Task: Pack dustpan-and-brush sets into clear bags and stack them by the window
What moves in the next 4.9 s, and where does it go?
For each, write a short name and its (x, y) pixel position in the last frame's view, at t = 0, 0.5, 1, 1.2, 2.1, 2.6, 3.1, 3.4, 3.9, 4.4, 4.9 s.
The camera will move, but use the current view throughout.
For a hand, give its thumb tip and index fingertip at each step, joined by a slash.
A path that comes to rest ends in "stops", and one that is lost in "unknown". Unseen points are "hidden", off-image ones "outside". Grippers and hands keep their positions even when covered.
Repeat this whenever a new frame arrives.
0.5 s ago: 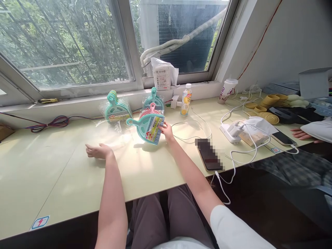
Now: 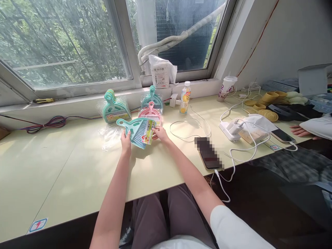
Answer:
teal dustpan: (137, 132) (145, 135) (150, 142) (150, 141) (145, 139) (146, 142) (147, 143) (152, 144) (161, 142) (158, 140) (156, 137)
teal hand brush: (136, 130) (144, 133) (150, 139) (149, 139) (156, 132) (173, 135) (173, 136) (165, 130) (160, 140) (158, 140) (155, 134)
yellow label card: (149, 132) (188, 125) stops
left hand: (132, 130)/(131, 128) (136, 130)/(137, 132) (144, 132)/(145, 134) (144, 132)/(144, 135) (140, 131)/(141, 134) (139, 135)/(138, 137) (137, 137)/(134, 143) (141, 138)/(137, 145) (148, 140)/(148, 146) (144, 141)/(149, 140) (144, 132)/(140, 125)
right hand: (151, 129)/(151, 130) (170, 120)/(164, 121) (147, 133)/(151, 133) (146, 133)/(150, 133) (155, 124)/(155, 130) (171, 128)/(171, 128) (169, 132)/(171, 131) (164, 126)/(165, 126) (154, 138)/(155, 137) (150, 140)/(152, 139) (152, 131)/(154, 130)

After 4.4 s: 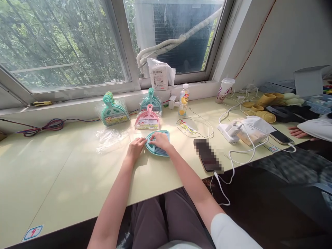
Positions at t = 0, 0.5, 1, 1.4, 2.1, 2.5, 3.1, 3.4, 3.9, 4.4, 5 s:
teal dustpan: (157, 143) (155, 139) (144, 135) (143, 135) (144, 136) (148, 137) (142, 132) (146, 133) (141, 140) (140, 137) (144, 135)
teal hand brush: (157, 143) (154, 137) (143, 134) (142, 133) (143, 134) (146, 134) (141, 130) (144, 132) (140, 138) (139, 136) (143, 133)
yellow label card: (187, 127) (187, 127) (187, 127) (185, 129) (167, 126) (152, 140) (149, 134) (152, 134) (149, 138) (149, 138) (151, 135)
clear plastic bag: (110, 140) (110, 140) (110, 140) (110, 140) (110, 140) (110, 140) (110, 140) (110, 140) (113, 139) (117, 132) (123, 127)
left hand: (143, 144)/(148, 143) (143, 135)/(139, 127) (140, 137)/(139, 132) (139, 136)/(138, 131) (140, 135)/(140, 131) (144, 140)/(144, 134) (142, 138)/(138, 131) (120, 134)/(113, 130) (118, 143)/(117, 136) (119, 137)/(121, 132) (125, 140)/(126, 129)
right hand: (149, 142)/(151, 142) (150, 134)/(153, 133) (177, 129)/(179, 124) (183, 128)/(182, 127) (163, 124)/(165, 119) (154, 135)/(154, 134) (148, 134)/(151, 129) (150, 135)/(153, 131) (146, 139)/(149, 134) (146, 138)/(149, 134) (149, 135)/(152, 131)

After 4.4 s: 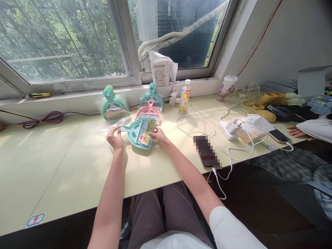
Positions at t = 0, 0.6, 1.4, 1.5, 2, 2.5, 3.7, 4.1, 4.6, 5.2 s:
teal dustpan: (141, 132) (145, 130) (145, 125) (145, 126) (144, 126) (145, 122) (148, 122) (140, 123) (140, 125) (147, 124)
teal hand brush: (140, 131) (144, 128) (143, 123) (144, 124) (142, 124) (144, 120) (147, 120) (140, 121) (140, 123) (146, 122)
yellow label card: (149, 133) (151, 130) (151, 127) (151, 128) (151, 128) (151, 127) (153, 127) (146, 127) (143, 130) (149, 129)
clear plastic bag: (117, 127) (122, 121) (122, 119) (122, 118) (135, 123) (142, 122) (148, 123) (141, 125) (140, 127) (146, 126)
right hand: (146, 133)/(149, 129) (149, 130)/(152, 126) (150, 128)/(153, 124) (150, 128)/(153, 125) (149, 128)/(152, 125) (150, 127)/(153, 126) (152, 126)/(155, 125) (159, 122)/(157, 122) (153, 126)/(152, 126) (156, 124)/(159, 118)

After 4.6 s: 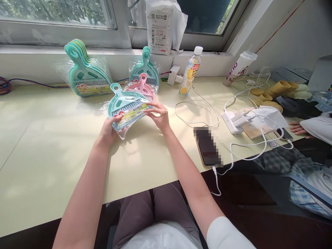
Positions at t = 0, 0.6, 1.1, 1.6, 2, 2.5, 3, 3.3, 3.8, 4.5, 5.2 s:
teal dustpan: (127, 109) (136, 108) (140, 100) (135, 103) (121, 107) (85, 90) (86, 82) (87, 81) (86, 77) stops
teal hand brush: (126, 106) (136, 105) (140, 97) (135, 100) (121, 104) (84, 88) (85, 79) (86, 78) (86, 75) stops
yellow label card: (131, 116) (139, 116) (142, 109) (137, 112) (124, 116) (89, 101) (92, 93) (93, 92) (92, 89) stops
clear plastic bag: (127, 111) (135, 110) (140, 101) (135, 105) (122, 108) (86, 92) (87, 83) (87, 82) stops
left hand: (122, 117)/(123, 114) (133, 119)/(123, 106) (131, 117)/(129, 109) (129, 117)/(113, 102) (111, 118)/(106, 113) (77, 104)/(68, 97) (78, 94)/(65, 88) (85, 98)/(62, 87) (80, 88)/(48, 79) (99, 94)/(97, 92) (129, 103)/(126, 100)
right hand: (145, 112)/(144, 112) (150, 110)/(153, 101) (155, 107)/(159, 102) (151, 111)/(155, 105) (140, 116)/(144, 107) (142, 118)/(139, 111) (143, 117)/(139, 112) (144, 116)/(140, 110) (144, 117)/(140, 111) (144, 117)/(140, 112) (150, 113)/(146, 107)

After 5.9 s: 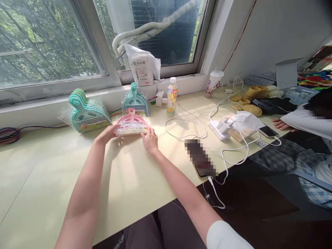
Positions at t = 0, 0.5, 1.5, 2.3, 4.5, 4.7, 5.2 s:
pink dustpan: (131, 124) (118, 131) (124, 135) (126, 139) (134, 148) (137, 150) (136, 151)
pink hand brush: (131, 122) (117, 130) (123, 134) (125, 138) (132, 148) (134, 150) (135, 148)
yellow label card: (131, 130) (129, 133) (136, 138) (136, 139) (179, 130) stops
clear plastic bag: (131, 125) (118, 131) (121, 135) (110, 132) (56, 174) stops
left hand: (122, 126)/(123, 127) (120, 145)/(121, 138) (118, 144)/(124, 142) (93, 141)/(93, 136) (121, 144)/(125, 138) (122, 146)/(127, 138) (123, 144)/(129, 138)
right hand: (142, 134)/(144, 127) (134, 137)/(134, 139) (136, 134)/(139, 134) (136, 133)/(138, 134) (132, 139)/(133, 140) (132, 140)/(133, 142) (134, 137)/(137, 144)

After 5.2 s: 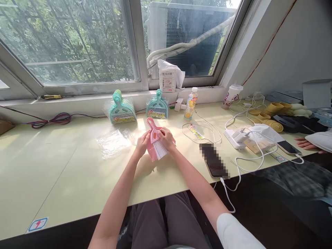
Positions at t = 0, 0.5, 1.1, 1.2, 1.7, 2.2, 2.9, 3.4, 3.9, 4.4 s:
pink dustpan: (157, 143) (155, 143) (144, 142) (147, 144) (150, 144) (166, 142) (164, 144) (163, 144) (154, 137) (152, 136)
pink hand brush: (157, 140) (154, 141) (177, 138) (179, 139) (176, 137) (164, 142) (163, 144) (162, 145) (153, 136) (151, 135)
left hand: (150, 134)/(153, 131) (149, 136)/(148, 130) (132, 138)/(134, 136) (136, 137)/(137, 140) (138, 138)/(138, 141) (151, 144)/(155, 142) (147, 144)/(152, 144) (150, 139)/(152, 132) (151, 137)/(149, 130) (148, 136)/(147, 131)
right hand: (158, 130)/(159, 137) (152, 135)/(156, 135) (174, 133)/(175, 133) (175, 134)/(176, 134) (173, 133)/(174, 133) (159, 141)/(159, 140) (157, 143)/(157, 142) (157, 140)/(158, 139) (187, 128)/(188, 123) (193, 133)/(191, 128)

